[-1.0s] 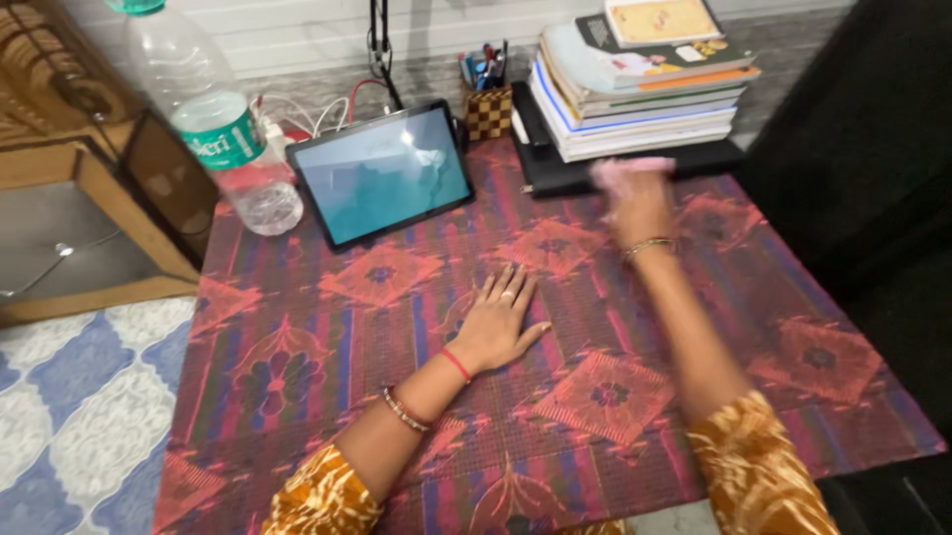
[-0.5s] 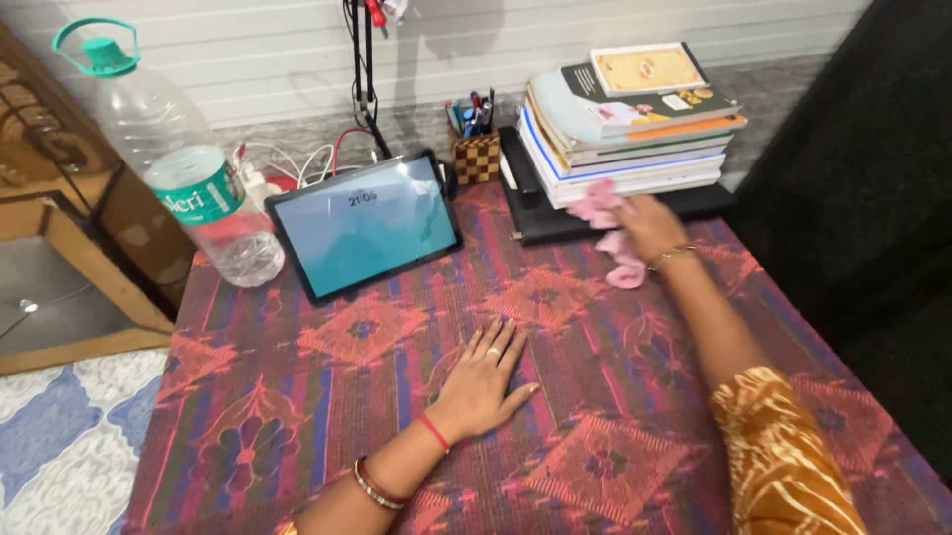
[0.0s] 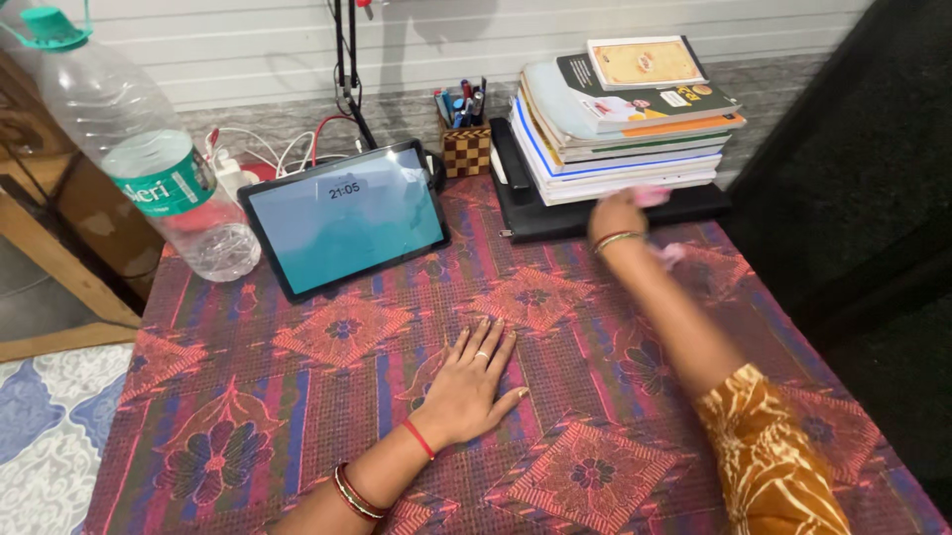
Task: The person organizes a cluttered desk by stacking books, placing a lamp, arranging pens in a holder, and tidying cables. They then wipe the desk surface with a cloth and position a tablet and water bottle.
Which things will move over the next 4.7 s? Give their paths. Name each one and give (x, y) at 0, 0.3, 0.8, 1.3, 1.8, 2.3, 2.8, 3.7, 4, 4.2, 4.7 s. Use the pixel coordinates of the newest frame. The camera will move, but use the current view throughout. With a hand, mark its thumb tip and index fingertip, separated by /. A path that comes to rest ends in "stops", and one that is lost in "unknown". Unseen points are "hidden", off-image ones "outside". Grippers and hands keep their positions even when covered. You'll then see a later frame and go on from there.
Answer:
pink cloth: (647, 204) (553, 198) (533, 210) (722, 203) (463, 210) (476, 243) (721, 295) (867, 423) (458, 509) outside outside
left hand: (524, 391)/(508, 331) (523, 389)/(507, 329) (522, 391)/(506, 331) (522, 390)/(506, 330) (517, 389)/(500, 330) (525, 392)/(510, 331) (531, 387)/(510, 339) outside outside outside outside
right hand: (605, 208)/(615, 199) (517, 215)/(526, 206) (515, 220)/(523, 206) (714, 207)/(720, 210) (455, 200)/(457, 190) (490, 266)/(486, 251) (695, 302)/(699, 283) (774, 390)/(788, 386) (399, 504)/(407, 490) outside outside

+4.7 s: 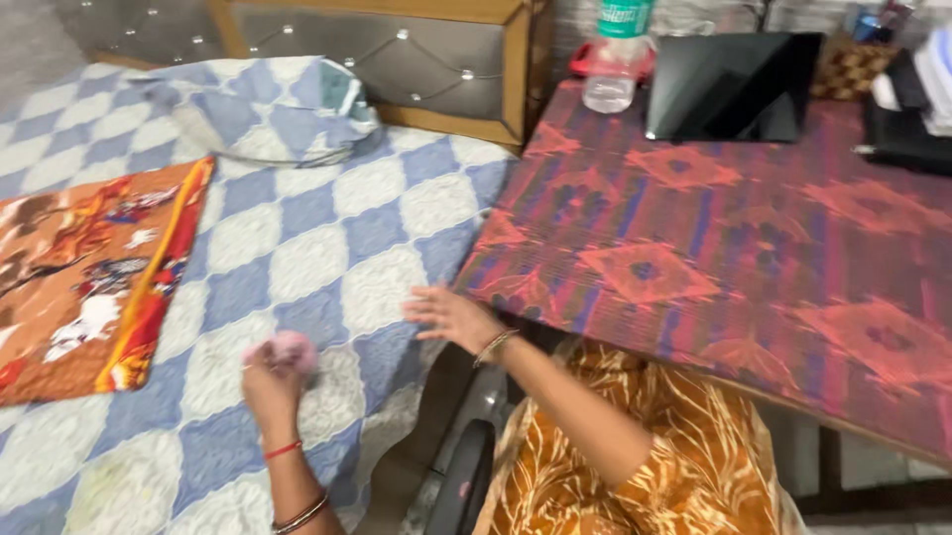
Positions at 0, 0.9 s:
pink cloth: (286, 354) (282, 375)
left hand: (296, 355)/(278, 343) (743, 268)/(750, 225)
right hand: (441, 287)/(410, 292) (808, 255)/(740, 221)

